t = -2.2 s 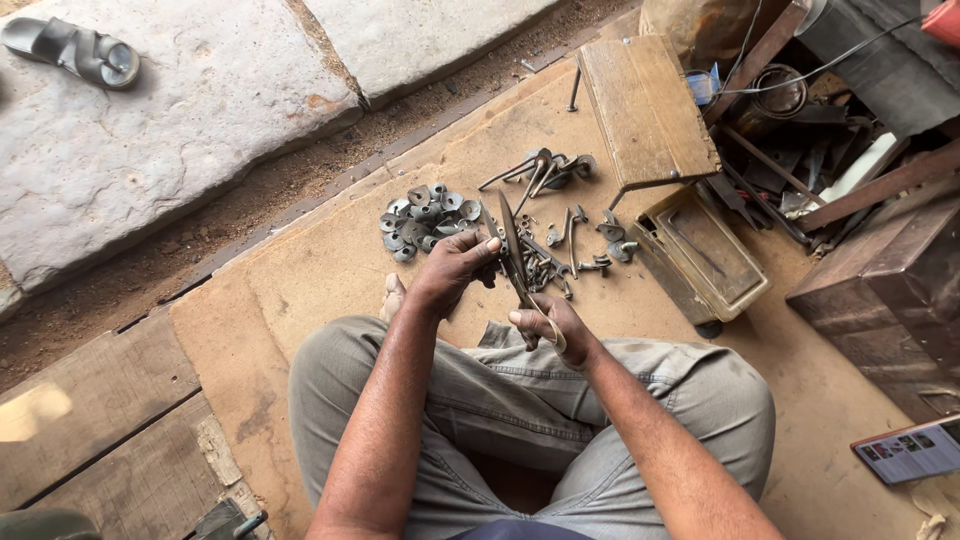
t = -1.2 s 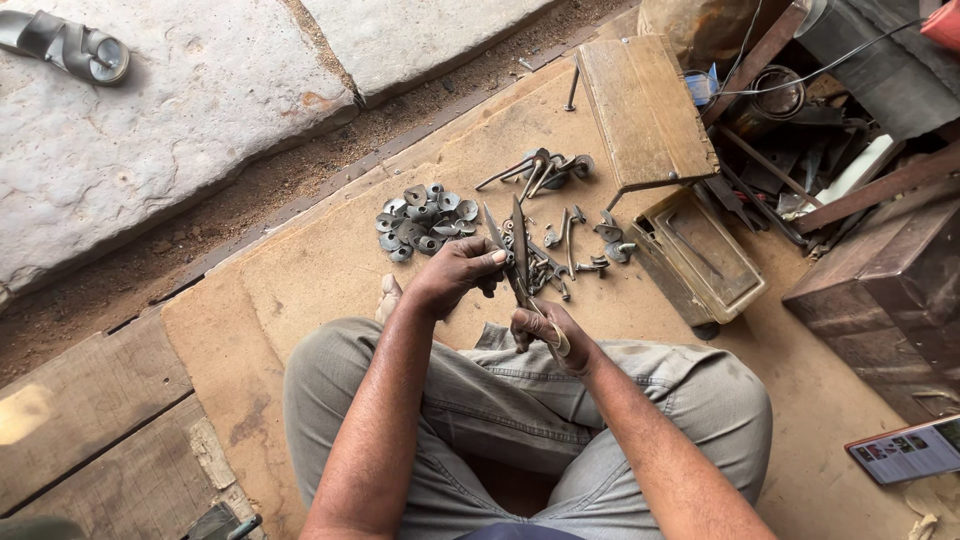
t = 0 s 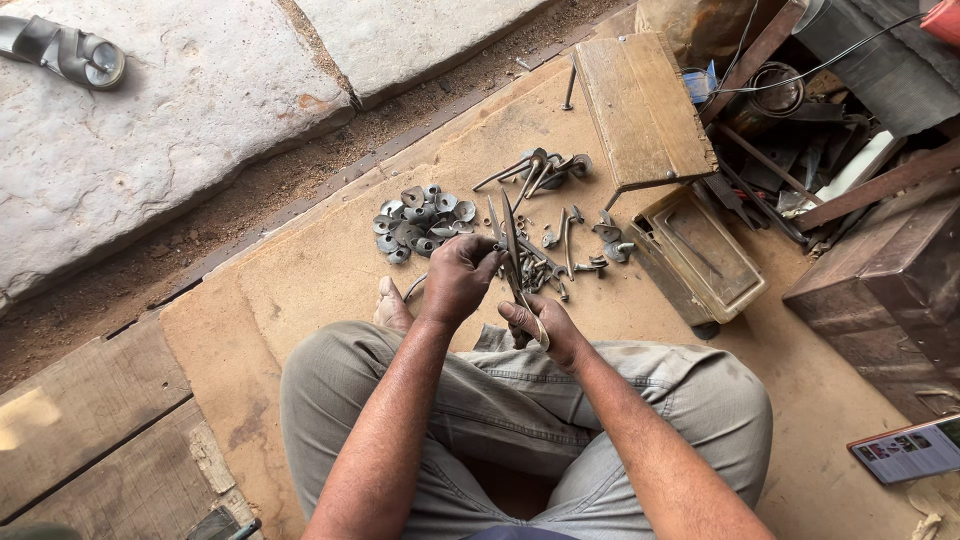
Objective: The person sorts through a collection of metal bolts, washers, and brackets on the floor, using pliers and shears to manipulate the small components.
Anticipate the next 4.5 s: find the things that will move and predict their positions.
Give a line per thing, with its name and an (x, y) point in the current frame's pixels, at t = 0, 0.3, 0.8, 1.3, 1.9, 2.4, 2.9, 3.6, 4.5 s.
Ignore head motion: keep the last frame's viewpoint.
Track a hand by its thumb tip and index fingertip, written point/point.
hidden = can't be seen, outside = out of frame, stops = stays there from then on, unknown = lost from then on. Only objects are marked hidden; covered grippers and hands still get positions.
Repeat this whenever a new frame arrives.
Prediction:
large metal shears with brass handles: (514, 273) (514, 277) (507, 277) (506, 270) (456, 259) (556, 266) (630, 218) (666, 218) (612, 270)
small bolt with washer: (501, 252) (503, 265) (490, 255) (484, 246) (423, 236) (437, 238) (521, 249) (617, 262) (507, 236)
left hand: (501, 255)/(497, 251) (506, 267)/(500, 268) (496, 258)/(489, 254) (487, 253)/(482, 253) (425, 248)/(432, 242) (447, 245)/(439, 240) (515, 276)/(511, 274) (620, 269)/(618, 258) (502, 232)/(507, 239)
right hand: (502, 305)/(510, 322) (509, 303)/(509, 325) (499, 310)/(516, 325) (496, 303)/(508, 318) (450, 297)/(472, 306) (544, 290)/(562, 298) (627, 261)/(652, 268) (659, 255)/(682, 261) (630, 311)/(644, 299)

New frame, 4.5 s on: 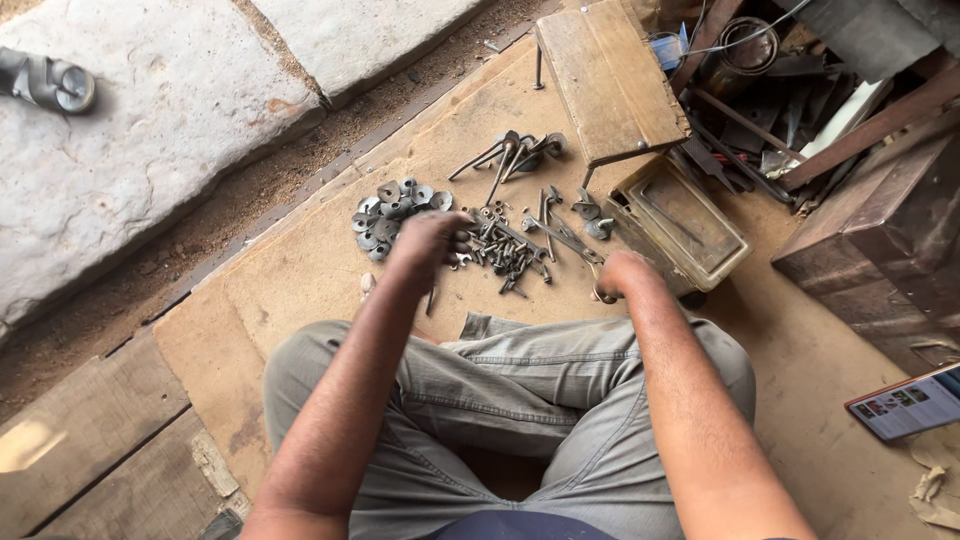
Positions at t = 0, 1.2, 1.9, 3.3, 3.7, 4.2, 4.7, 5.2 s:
small silver wrench: hidden (453, 253) (480, 241) (533, 254) (510, 275) (499, 263) (493, 266) (490, 281)
small bolt with washer: (466, 224) (430, 199) (432, 202) (448, 232) (451, 235) stops
left hand: (461, 220)/(466, 227) (411, 190)/(408, 191) (425, 195)/(429, 204) (439, 238)/(443, 229) (443, 237)/(447, 227) (443, 244)/(444, 233) stops
right hand: (600, 290)/(614, 277) (447, 257)/(457, 255) (468, 243)/(476, 254) (512, 287)/(505, 272) (496, 284)/(496, 277) (484, 290)/(484, 277) stops

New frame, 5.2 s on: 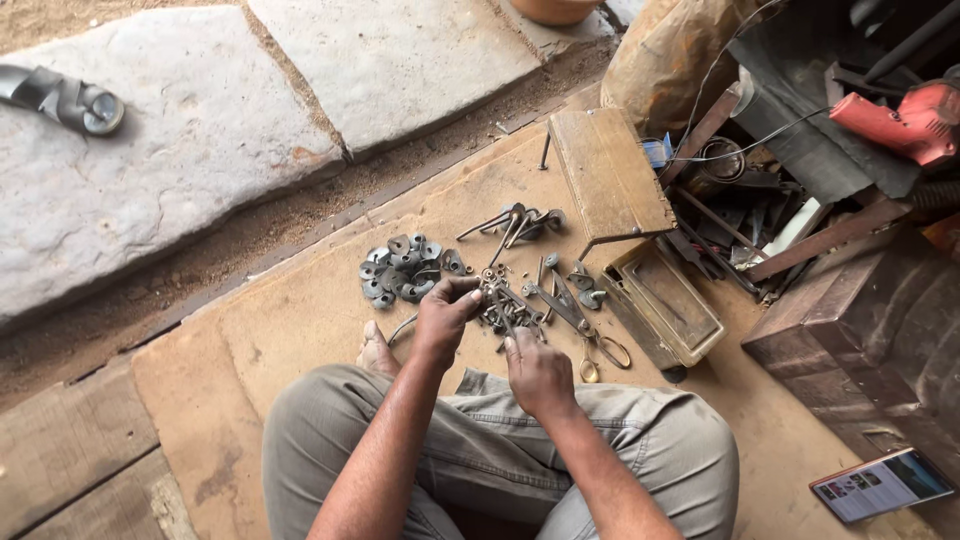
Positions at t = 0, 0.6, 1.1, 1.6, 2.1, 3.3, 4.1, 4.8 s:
small silver wrench: (510, 330) (509, 325) (528, 311) (522, 312) (515, 322) (511, 319) (510, 312) (504, 318)
left hand: (476, 291)/(477, 281) (476, 287)/(477, 277) (473, 287)/(474, 278) (470, 283)/(476, 275) (475, 283)/(485, 272) (505, 300)/(503, 279) (494, 285)/(496, 299) (484, 283)/(488, 305)

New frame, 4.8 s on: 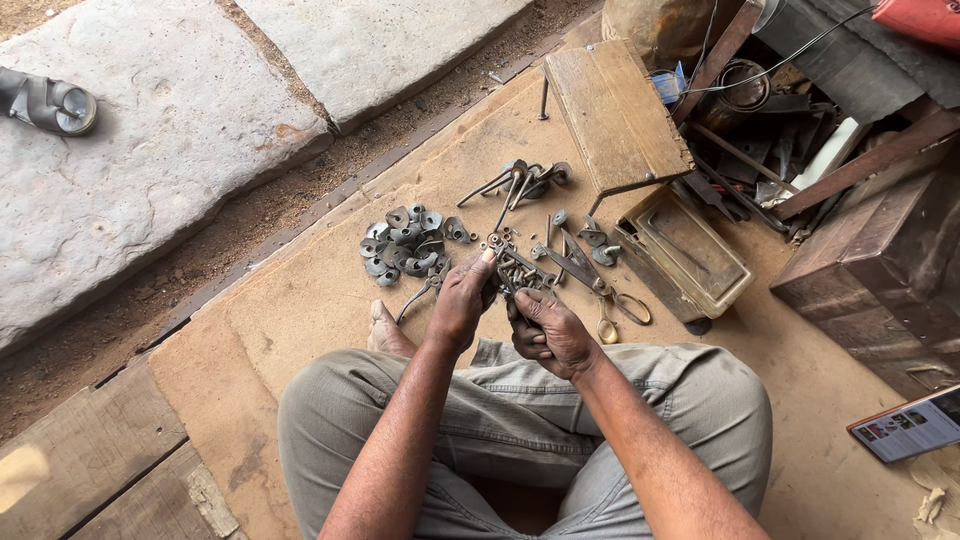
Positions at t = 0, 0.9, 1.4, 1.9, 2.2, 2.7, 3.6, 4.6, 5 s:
small silver wrench: (510, 291) (515, 290) (503, 308) (504, 296) (509, 291) (517, 264) (492, 319) (494, 289) (506, 286)
small bolt with washer: (492, 264) (481, 262) (487, 259) (488, 258) (484, 263) (497, 273) (476, 256) (475, 252) (480, 260)
left hand: (487, 256)/(492, 279) (471, 251)/(485, 274) (476, 248)/(495, 265) (479, 248)/(490, 275) (479, 249)/(485, 277) (495, 268)/(498, 288) (460, 245)/(482, 265) (465, 239)/(470, 257) (477, 256)/(482, 288)
right hand: (522, 292)/(515, 314) (528, 292)/(516, 307) (511, 295)/(490, 307) (510, 296)/(495, 308) (514, 298)/(498, 295) (518, 272)/(516, 262) (496, 304)/(489, 309) (502, 304)/(494, 304) (508, 317)/(506, 303)

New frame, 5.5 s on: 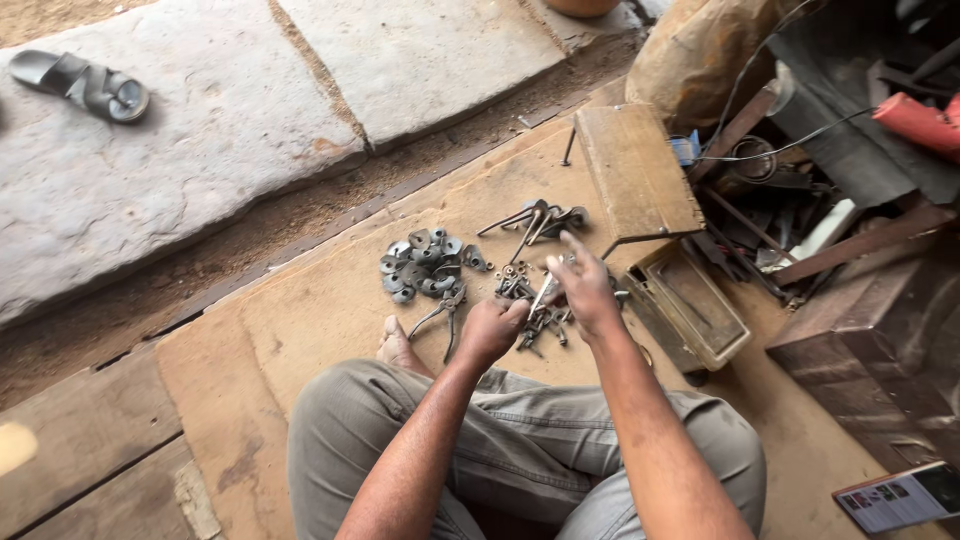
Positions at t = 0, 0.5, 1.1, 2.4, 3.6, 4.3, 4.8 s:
small silver wrench: (545, 289) (507, 312) (542, 293) (529, 309) (528, 318) stops
small bolt with washer: (528, 310) (486, 280) (521, 300) (501, 302) (513, 305) stops
left hand: (524, 302)/(518, 327) (475, 273)/(488, 300) (519, 294)/(516, 321) (496, 292)/(493, 314) (509, 293)/(505, 312) stops
right hand: (548, 263)/(557, 242) (509, 338)/(513, 306) (554, 284)/(551, 278) (554, 300)/(548, 303) (523, 308)/(521, 317) (527, 310)/(525, 313) (529, 314)/(527, 304)

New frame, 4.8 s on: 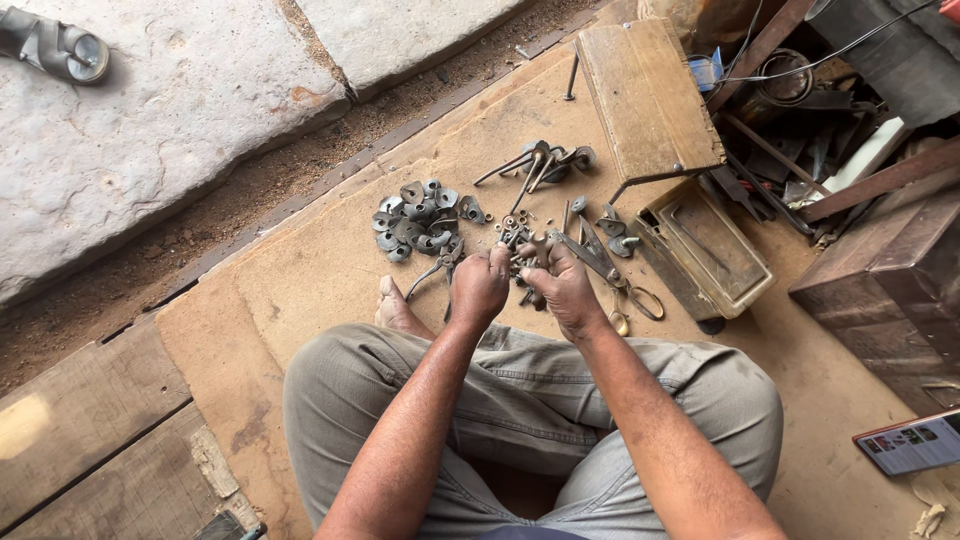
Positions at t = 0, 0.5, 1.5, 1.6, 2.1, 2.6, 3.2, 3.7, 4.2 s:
small silver wrench: (528, 274) (528, 277) (544, 308) stops
small bolt with washer: (510, 261) (509, 259) (512, 246) (520, 254) (530, 269) stops
left hand: (501, 244)/(499, 266) (500, 245)/(500, 267) (502, 239)/(506, 264) (513, 243)/(511, 259) (533, 273)/(523, 261) (524, 267)/(520, 257) stops
right hand: (524, 269)/(522, 258) (522, 271)/(518, 265) (536, 263)/(530, 271) (539, 257)/(529, 269) (540, 263)/(536, 273) (536, 258)/(531, 263) stops

